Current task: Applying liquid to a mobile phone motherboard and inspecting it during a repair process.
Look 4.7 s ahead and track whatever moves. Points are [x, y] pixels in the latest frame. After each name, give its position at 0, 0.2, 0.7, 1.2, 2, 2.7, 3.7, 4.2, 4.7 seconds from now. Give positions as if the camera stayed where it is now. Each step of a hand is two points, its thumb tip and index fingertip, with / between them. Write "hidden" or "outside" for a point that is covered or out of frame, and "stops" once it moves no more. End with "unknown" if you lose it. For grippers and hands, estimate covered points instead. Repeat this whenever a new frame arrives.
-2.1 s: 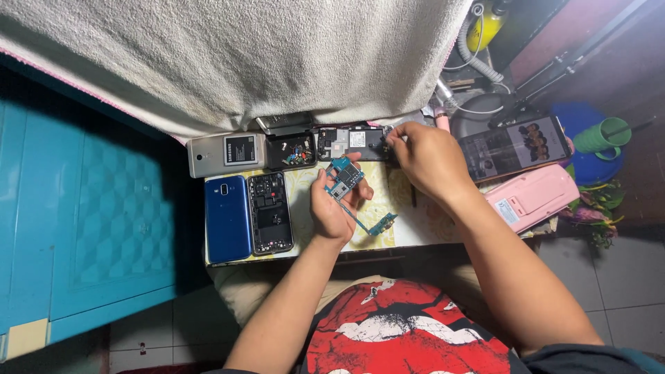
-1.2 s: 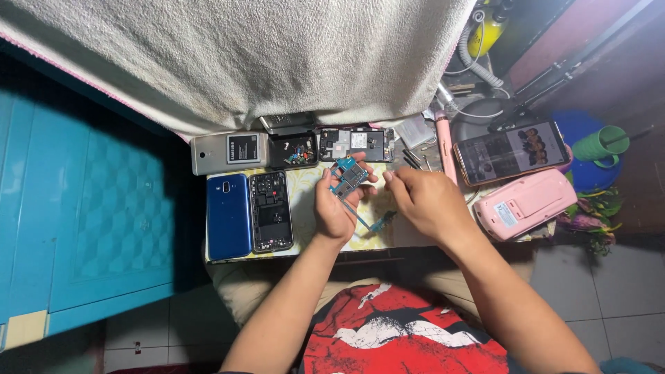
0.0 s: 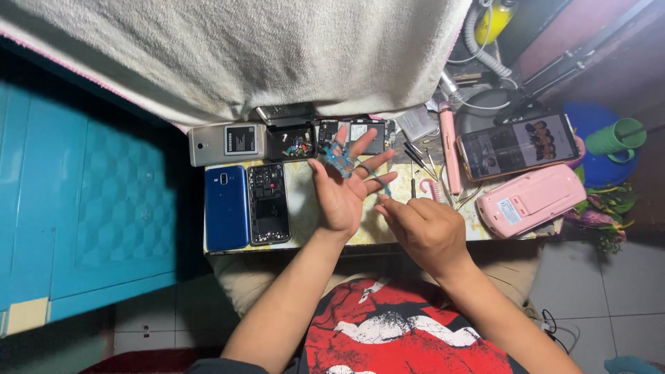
blue phone motherboard: [339, 159] [353, 161] [352, 164] [348, 167] [353, 171] [349, 203] [346, 197] stops
left hand: [307, 160]/[346, 126] [300, 156]/[359, 127] [303, 155]/[362, 134] [305, 159]/[358, 138] [333, 174]/[350, 145] [355, 227]/[346, 176] [385, 222]/[372, 195] stops
right hand: [388, 207]/[387, 203] [379, 227]/[379, 207] [418, 222]/[409, 219] [406, 191]/[409, 182] [429, 203]/[415, 186] [390, 222]/[391, 214] [465, 108]/[460, 104] unknown

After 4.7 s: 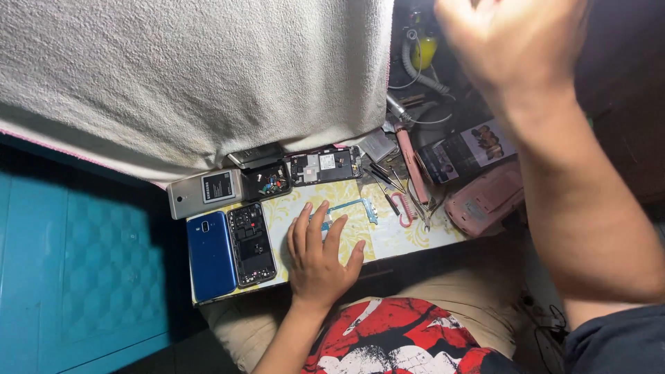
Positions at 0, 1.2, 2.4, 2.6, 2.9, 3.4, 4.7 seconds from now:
small clear bottle of yellowish liquid: hidden [375, 264] [352, 230] [355, 233] [352, 232] [271, 244] [259, 241]
white bottle cap with applicator: hidden [390, 254] [362, 218] [361, 217] [368, 205] [329, 215] [305, 201]
left hand: [360, 241]/[344, 220] [386, 273]/[364, 286] [369, 230]/[353, 221] [366, 227]/[353, 225] [368, 225]/[351, 224] [278, 239]/[292, 233] [269, 232]/[274, 224]
right hand: [452, 9]/[477, 55] [368, 262]/[385, 253] [356, 232]/[360, 196] [356, 231]/[354, 204] [368, 215]/[378, 185] [330, 221]/[332, 202] [304, 206]/[302, 191]

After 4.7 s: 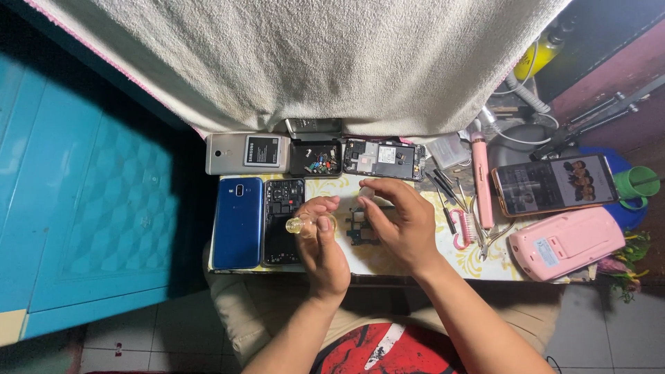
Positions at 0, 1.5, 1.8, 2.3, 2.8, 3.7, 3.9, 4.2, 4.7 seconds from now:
small clear bottle of yellowish liquid: [308, 224] [312, 221] [312, 219] [321, 219] [354, 214] [427, 225] [430, 233] [430, 231] [440, 235]
white bottle cap with applicator: [367, 193] [400, 216] [402, 191] [444, 194] [455, 206] [469, 221] [460, 228] [466, 231] hidden
left hand: [323, 218]/[327, 211] [326, 215]/[331, 209] [328, 214]/[332, 209] [341, 212]/[340, 208] [375, 211]/[364, 205] [436, 226]/[431, 216] [442, 235]/[430, 222] [443, 240]/[427, 225] [445, 239]/[436, 237]
right hand: [364, 198]/[368, 182] [395, 219]/[401, 203] [399, 193]/[404, 181] [444, 194]/[451, 182] [450, 209]/[458, 196] [468, 232]/[485, 214] [450, 236]/[479, 234] [450, 242]/[480, 229] [450, 226]/[474, 246]

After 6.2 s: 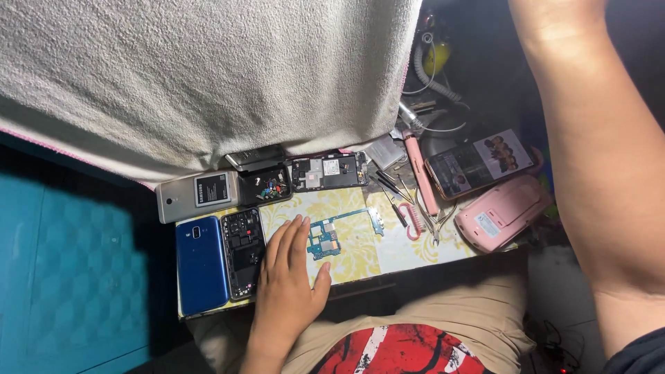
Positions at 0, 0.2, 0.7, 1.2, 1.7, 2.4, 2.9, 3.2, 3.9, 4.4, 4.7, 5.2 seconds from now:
blue phone motherboard: [324, 239] [324, 239] [324, 239] [324, 239] [324, 239] [324, 239] [326, 240] [322, 252] [299, 194] [292, 201] [294, 203] [299, 196]
small pink brush: [412, 219] [412, 219] [412, 219] [414, 222] [428, 234] [379, 225] [373, 206] [368, 197] [377, 191] [339, 239] [344, 226] [349, 221]
left hand: [325, 264]/[307, 222] [326, 261]/[308, 219] [328, 259]/[314, 214] [360, 255]/[348, 224] [409, 258]/[407, 228] [337, 257]/[325, 222] [332, 255]/[325, 214] [333, 263]/[322, 214] [259, 203]/[299, 157] [272, 204]/[294, 169] [266, 206]/[300, 171] [274, 199]/[303, 169]

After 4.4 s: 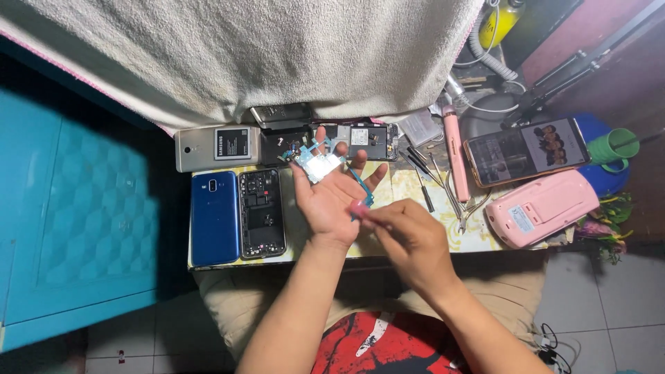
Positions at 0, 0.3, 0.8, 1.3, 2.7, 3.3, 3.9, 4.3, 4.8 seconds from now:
blue phone motherboard: [317, 162] [319, 164] [327, 157] [329, 155] [348, 180] [361, 176] [353, 185] [360, 171] [357, 181]
small pink brush: [359, 210] [367, 197] [373, 193] [371, 195] [375, 174] [356, 192] [359, 165] [348, 177] [357, 171]
left hand: [293, 164]/[320, 130] [286, 165]/[326, 133] [296, 159]/[330, 131] [295, 162]/[334, 135] [317, 181]/[358, 155] [333, 174]/[371, 154] [338, 183]/[373, 164] [338, 177]/[374, 163] [346, 180]/[381, 167]
right hand: [368, 226]/[362, 215] [377, 213]/[376, 201] [385, 210]/[379, 194] [388, 216]/[380, 202] [375, 189]/[380, 185] [362, 207]/[365, 200] [367, 185]/[364, 182] [357, 195]/[353, 189] [374, 194]/[363, 188]

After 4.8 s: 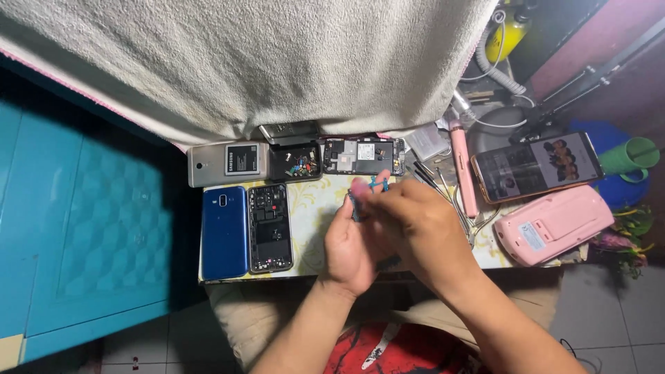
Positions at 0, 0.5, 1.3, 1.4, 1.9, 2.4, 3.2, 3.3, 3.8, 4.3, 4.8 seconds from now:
small pink brush: [361, 189] [365, 176] [365, 188] [348, 222] [347, 211] [342, 204] [370, 184] [372, 191] [383, 195] [391, 170] [388, 185]
left hand: [350, 197]/[385, 184] [346, 200]/[383, 176] [335, 195]/[378, 174] [332, 195]/[381, 171] [346, 198]/[381, 175] [337, 191]/[376, 176] [350, 194]/[393, 182] [348, 192]/[393, 184] [335, 191]/[375, 168] [346, 194]/[391, 180] [332, 182]/[382, 163]
right hand: [377, 213]/[366, 207] [383, 201]/[368, 197] [366, 196]/[367, 187] [352, 230]/[355, 223] [358, 221]/[363, 214] [353, 212]/[353, 206] [370, 192]/[372, 189] [372, 197]/[373, 195] [385, 199]/[386, 194] [396, 179]/[400, 179] [390, 194]/[397, 194]

